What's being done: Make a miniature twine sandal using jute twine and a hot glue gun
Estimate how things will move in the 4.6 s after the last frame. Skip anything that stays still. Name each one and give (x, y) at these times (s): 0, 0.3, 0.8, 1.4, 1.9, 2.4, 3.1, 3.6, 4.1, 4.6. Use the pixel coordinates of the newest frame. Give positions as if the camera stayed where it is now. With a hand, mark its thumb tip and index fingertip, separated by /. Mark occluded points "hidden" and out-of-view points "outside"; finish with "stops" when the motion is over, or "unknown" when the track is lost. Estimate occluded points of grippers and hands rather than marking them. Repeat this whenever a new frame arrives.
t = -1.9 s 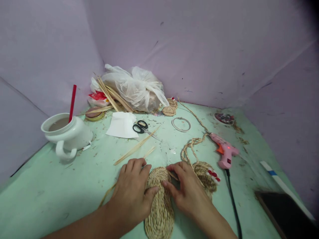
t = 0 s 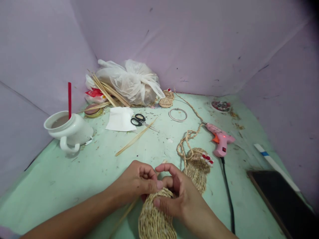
woven twine sandal sole: (156, 220) (156, 220) (180, 198) (155, 189) (157, 188) (159, 190) (160, 192) (158, 190) (157, 204) (156, 200)
long dried straw strip: (133, 205) (133, 208) (151, 175) (140, 151) stops
left hand: (167, 184)/(154, 188) (168, 187)/(154, 187) (151, 179)/(151, 170) (143, 165)/(148, 159) (158, 185)/(159, 166) (157, 185)/(156, 164) (155, 181)/(157, 166) (154, 177)/(153, 166) (162, 179)/(159, 169) (162, 181)/(159, 176)
right hand: (154, 206)/(155, 173) (153, 208)/(157, 176) (176, 172)/(180, 155) (162, 166)/(161, 152) (162, 182)/(157, 164) (179, 180)/(191, 165) (179, 172)/(173, 169) (177, 173)/(174, 172) (174, 181)/(166, 175) (172, 176)/(167, 177)

